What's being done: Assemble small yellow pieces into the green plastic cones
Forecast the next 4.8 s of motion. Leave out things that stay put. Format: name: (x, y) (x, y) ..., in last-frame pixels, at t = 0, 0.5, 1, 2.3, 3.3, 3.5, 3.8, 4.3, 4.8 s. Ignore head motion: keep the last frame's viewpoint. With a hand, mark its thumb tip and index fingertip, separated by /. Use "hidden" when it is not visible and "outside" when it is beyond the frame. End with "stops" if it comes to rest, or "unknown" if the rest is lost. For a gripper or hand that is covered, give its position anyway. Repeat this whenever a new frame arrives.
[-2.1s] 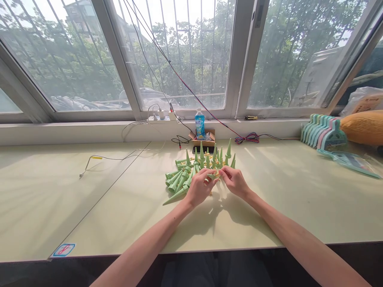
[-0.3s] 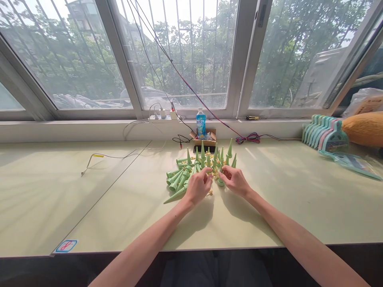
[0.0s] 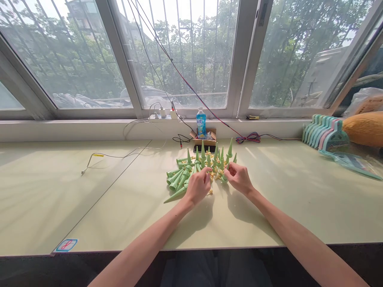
green plastic cone: (225, 176) (230, 174) (231, 173) (232, 172) (231, 175) (234, 168) stops
small yellow piece: hidden hidden hidden (228, 183) (228, 183) (228, 183) (227, 183) (225, 183) (220, 183)
left hand: (208, 175)/(213, 173) (209, 176)/(213, 173) (211, 176)/(214, 174) (212, 177)/(216, 179) (213, 178)/(217, 179) (212, 178)/(217, 179) (211, 177)/(213, 175) (213, 181)/(210, 180) (212, 183)/(210, 180)
right hand: (226, 170)/(230, 175) (231, 165)/(238, 173) (231, 167)/(237, 173) (232, 166)/(238, 173) (229, 167)/(234, 173) (234, 163)/(233, 163) (226, 177)/(231, 183) (229, 183)/(232, 187) (222, 186)/(221, 188)

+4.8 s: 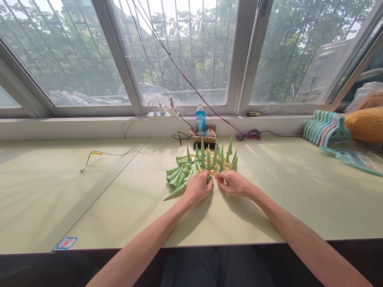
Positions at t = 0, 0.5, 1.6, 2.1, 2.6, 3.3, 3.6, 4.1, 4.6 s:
green plastic cone: (208, 179) (209, 178) (214, 167) (213, 168) (210, 169) (205, 167) (206, 170) (211, 174) (213, 175)
small yellow piece: (220, 180) (216, 176) (217, 174) hidden hidden hidden (214, 176) (215, 173) (216, 173)
left hand: (212, 180)/(210, 178) (212, 178)/(211, 176) (215, 179)/(214, 161) (212, 165)/(212, 170) (214, 166)/(213, 168) (209, 164)/(208, 163) (209, 164)/(209, 166) (215, 178)/(217, 180) (216, 179)/(219, 180)
right hand: (222, 183)/(221, 185) (219, 181)/(214, 178) (217, 173)/(217, 174) (216, 176)/(217, 172) (214, 179)/(217, 170) (213, 187)/(212, 188) (215, 177)/(213, 177) (221, 175)/(214, 173) (221, 176)/(215, 173)

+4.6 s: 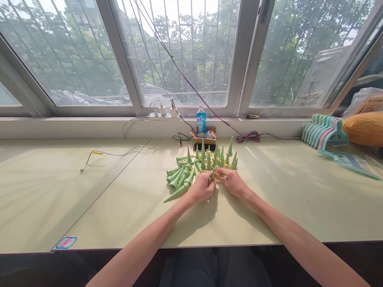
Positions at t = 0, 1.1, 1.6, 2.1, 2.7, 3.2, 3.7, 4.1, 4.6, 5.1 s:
left hand: (216, 180)/(219, 181) (216, 178)/(216, 179) (213, 174)/(214, 173) (213, 173)/(214, 173) (215, 175)/(215, 176) (215, 174)/(215, 175) (215, 174)/(213, 176) (216, 175)/(212, 177) (214, 174)/(210, 176) (211, 171)/(208, 175)

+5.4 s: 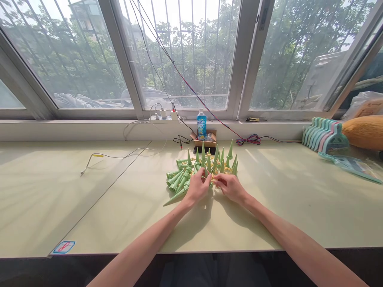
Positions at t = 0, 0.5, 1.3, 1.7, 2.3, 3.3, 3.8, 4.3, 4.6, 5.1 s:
green plastic cone: (210, 181) (210, 176) (213, 172) (212, 181) (212, 184) (211, 174) (211, 177) (213, 180) (214, 179) (215, 172)
left hand: (212, 174)/(208, 180) (214, 176)/(210, 181) (209, 174)/(212, 171) (213, 170)/(212, 176) (215, 174)/(213, 176) (208, 165)/(210, 185) (211, 168)/(212, 191) (213, 170)/(211, 185) (215, 173)/(210, 182) (216, 177)/(213, 180)
right hand: (214, 181)/(214, 184) (216, 180)/(221, 188) (218, 173)/(223, 183) (218, 175)/(219, 182) (218, 174)/(225, 184) (219, 175)/(220, 182) (219, 175)/(219, 183) (219, 175)/(222, 183) stops

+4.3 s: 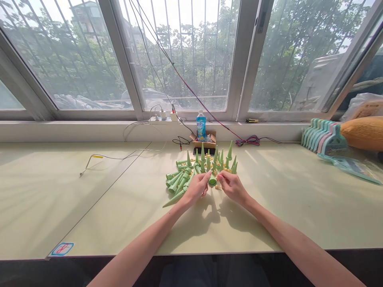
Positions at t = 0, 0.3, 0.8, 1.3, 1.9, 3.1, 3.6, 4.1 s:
green plastic cone: (212, 181) (213, 180) (214, 173) (215, 170) (216, 179) (215, 179) (214, 176) (214, 174)
left hand: (213, 171)/(210, 186) (215, 174)/(209, 183) (216, 178)/(213, 181) (211, 170)/(211, 177) (214, 171)/(214, 189) (218, 180)/(209, 184) (218, 179)/(214, 179) (207, 167)/(210, 188)

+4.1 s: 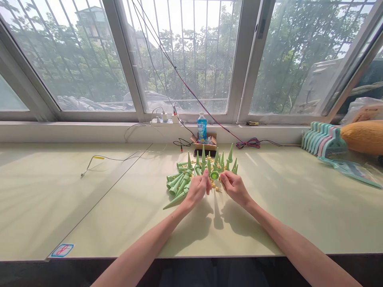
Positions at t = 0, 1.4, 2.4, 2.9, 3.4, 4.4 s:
left hand: (208, 169)/(211, 191) (218, 180)/(210, 187) (215, 179)/(215, 180) (212, 172)/(212, 186) (214, 174)/(214, 189) (216, 181)/(218, 177)

